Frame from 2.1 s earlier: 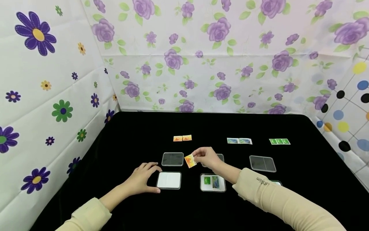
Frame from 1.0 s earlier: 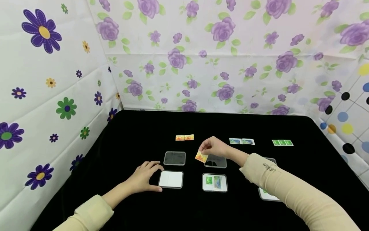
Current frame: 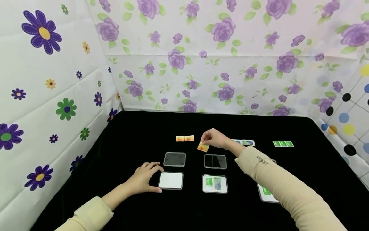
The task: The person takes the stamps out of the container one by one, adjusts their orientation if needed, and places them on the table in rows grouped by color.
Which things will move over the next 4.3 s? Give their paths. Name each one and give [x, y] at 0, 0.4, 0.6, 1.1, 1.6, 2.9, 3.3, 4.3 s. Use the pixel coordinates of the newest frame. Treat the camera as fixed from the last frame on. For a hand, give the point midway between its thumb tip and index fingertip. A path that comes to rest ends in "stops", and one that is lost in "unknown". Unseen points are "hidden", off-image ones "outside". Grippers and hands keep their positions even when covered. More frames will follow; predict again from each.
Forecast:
orange stamp: [203, 147] [203, 144] [202, 143] [202, 142] [201, 140] [198, 139] stops
right hand: [200, 143] [200, 140] [199, 139] [198, 138] [197, 136] [194, 135] [195, 134] [197, 137]

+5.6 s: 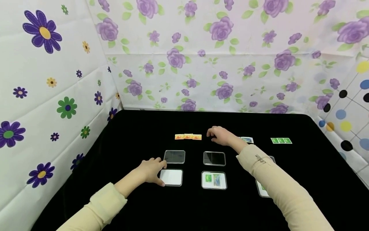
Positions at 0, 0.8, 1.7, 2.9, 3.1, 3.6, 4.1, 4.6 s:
left hand: [163, 176] [180, 169] [197, 173] [203, 178] stops
right hand: [207, 138] [213, 145] [215, 153] [212, 171] [210, 173] [208, 174] stops

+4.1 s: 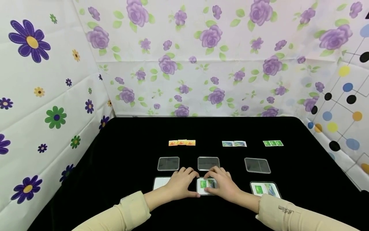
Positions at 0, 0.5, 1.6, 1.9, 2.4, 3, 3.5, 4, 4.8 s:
green stamp: [203, 184] [203, 183] [202, 183] [201, 183] [201, 183] [201, 184] [200, 184] [202, 183] [208, 176]
right hand: [202, 183] [201, 182] [201, 181] [201, 182] [201, 181] [200, 181] [200, 181] [201, 179] [207, 173]

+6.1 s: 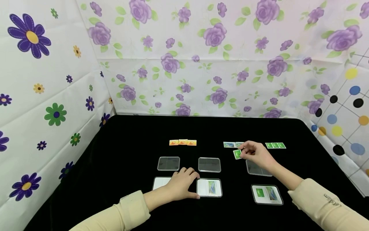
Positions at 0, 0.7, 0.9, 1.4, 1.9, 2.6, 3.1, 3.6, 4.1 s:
green stamp: [238, 154] [258, 145] [262, 144] [266, 143] [264, 145] stops
right hand: [236, 151] [256, 143] [260, 142] [263, 141] [262, 142] stops

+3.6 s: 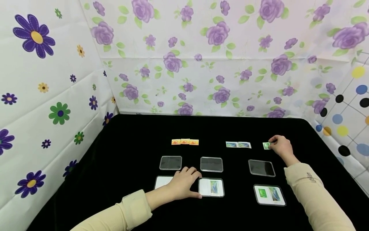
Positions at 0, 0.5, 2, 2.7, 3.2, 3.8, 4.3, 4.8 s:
right hand: [265, 144] [265, 144] [266, 145] [269, 145] [264, 147] [260, 149] [256, 149] [253, 153]

